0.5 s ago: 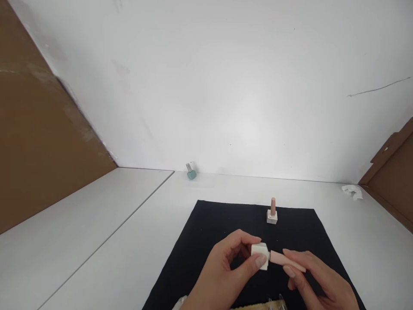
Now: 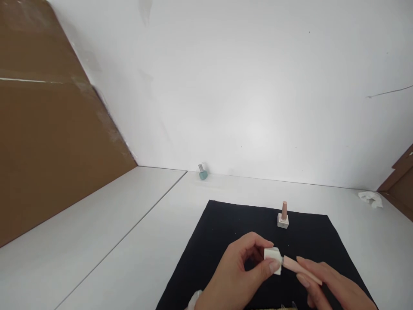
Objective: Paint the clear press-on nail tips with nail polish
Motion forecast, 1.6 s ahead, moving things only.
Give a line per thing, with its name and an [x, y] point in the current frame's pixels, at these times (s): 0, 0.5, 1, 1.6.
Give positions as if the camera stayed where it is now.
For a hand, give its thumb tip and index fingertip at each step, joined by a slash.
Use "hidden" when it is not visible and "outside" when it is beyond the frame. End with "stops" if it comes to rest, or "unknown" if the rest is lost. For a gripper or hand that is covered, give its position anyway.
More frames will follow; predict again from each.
open square white nail polish bottle: [273, 260] [265, 245] [217, 212] [212, 209]
left hand: [278, 262]/[274, 254] [267, 242]/[265, 232] [224, 213]/[217, 209] [225, 219]/[225, 220]

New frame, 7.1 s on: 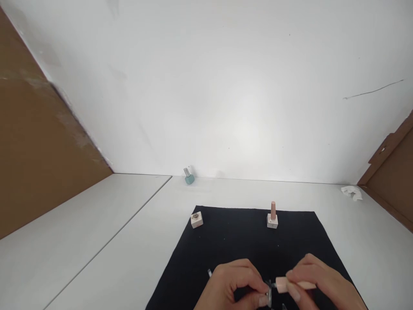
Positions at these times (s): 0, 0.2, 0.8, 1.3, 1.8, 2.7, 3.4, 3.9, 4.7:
pink nail polish brush cap: hidden [298, 257] [301, 248] [298, 259] [293, 280] [293, 261] [293, 265] [295, 260] [303, 258]
clear press-on nail tip on a small stand: [269, 294] [267, 288] [241, 245] [260, 269] [261, 273] [261, 276] [261, 277] [264, 276] [272, 281]
left hand: [268, 297]/[273, 300] [261, 293]/[269, 300] [245, 248]/[240, 254] [255, 267]/[261, 280] [256, 273]/[263, 286] [257, 271]/[267, 287] [257, 273]/[266, 285] [261, 277]/[265, 285] [283, 287]/[269, 291]

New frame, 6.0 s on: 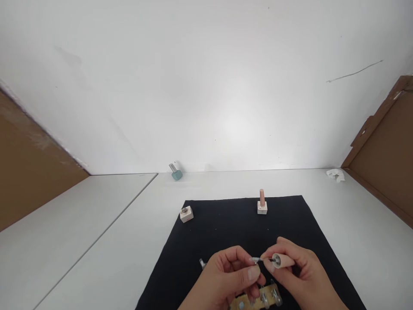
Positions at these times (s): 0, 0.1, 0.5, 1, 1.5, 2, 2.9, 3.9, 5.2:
pink nail polish brush cap: [282, 261] [282, 258] [283, 258] [280, 253] [278, 251] [280, 255] [280, 260] [283, 259] [292, 231]
clear press-on nail tip on a small stand: [254, 260] [254, 261] [256, 265] [256, 267] [257, 270] [251, 262] [259, 269] [261, 274] [257, 303]
left hand: [265, 267]/[252, 271] [265, 268]/[253, 272] [266, 270]/[254, 275] [258, 264]/[258, 276] [257, 266]/[261, 275] [250, 260]/[255, 272] [248, 272]/[259, 280] [252, 277]/[261, 284] outside
right hand: [264, 260]/[262, 267] [262, 259]/[262, 273] [261, 260]/[265, 277] [262, 253]/[273, 279] [259, 255]/[271, 274] [275, 252]/[273, 259] [278, 255]/[276, 264] [280, 250]/[277, 259] [292, 221]/[284, 229]

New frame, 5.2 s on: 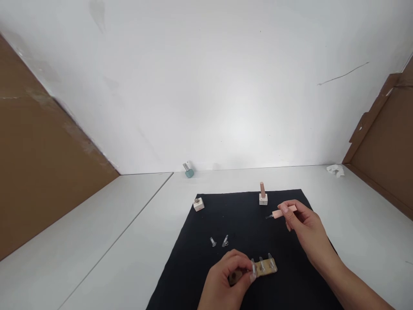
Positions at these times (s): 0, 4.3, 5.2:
pink nail polish brush cap: [282, 212] [284, 218] [277, 222]
left hand: [251, 273]/[253, 278] [192, 286]/outside [212, 253]/[220, 234]
right hand: [281, 203]/[277, 212] [282, 213]/[280, 218] [272, 219]/[272, 223]

